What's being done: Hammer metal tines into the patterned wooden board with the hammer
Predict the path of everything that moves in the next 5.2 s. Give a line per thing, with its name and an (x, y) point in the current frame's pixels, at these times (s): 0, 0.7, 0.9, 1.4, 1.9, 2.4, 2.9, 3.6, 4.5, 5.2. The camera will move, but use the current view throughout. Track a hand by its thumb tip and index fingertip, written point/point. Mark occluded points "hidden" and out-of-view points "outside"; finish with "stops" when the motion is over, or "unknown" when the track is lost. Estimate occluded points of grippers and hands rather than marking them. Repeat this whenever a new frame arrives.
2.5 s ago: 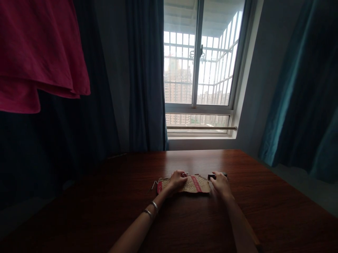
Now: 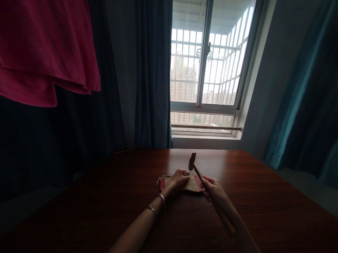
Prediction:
right hand: (200, 178)/(199, 181) (200, 178)/(198, 179) (201, 178)/(198, 179) (200, 177)/(198, 180) (200, 178)/(198, 180) (200, 178)/(198, 180) (200, 178)/(198, 179) (201, 178)/(197, 178) (200, 178)/(196, 178) (206, 181)/(205, 176)

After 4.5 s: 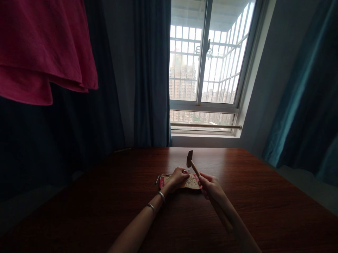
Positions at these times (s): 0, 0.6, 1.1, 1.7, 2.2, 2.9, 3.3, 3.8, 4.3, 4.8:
wooden-handled hammer: (205, 186) (213, 187) (220, 187) (228, 193) stops
thin metal tine: hidden hidden hidden hidden hidden hidden hidden (155, 175) (173, 167) (181, 170)
left hand: (191, 175)/(188, 177) (190, 175)/(189, 176) (188, 178)/(188, 166) (164, 164)/(167, 162) (156, 183)/(153, 178) (154, 185)/(153, 180) (152, 186)/(151, 181) (154, 182)/(153, 180) (172, 169)/(173, 169) (180, 173)/(179, 173)
right hand: (200, 176)/(196, 176) (206, 180)/(205, 174) (214, 182)/(215, 176) (225, 187)/(222, 181) (226, 189)/(225, 183) (220, 185)/(219, 180) (186, 193)/(182, 187) (190, 190)/(188, 187) (184, 176)/(181, 176) (182, 172)/(180, 170)

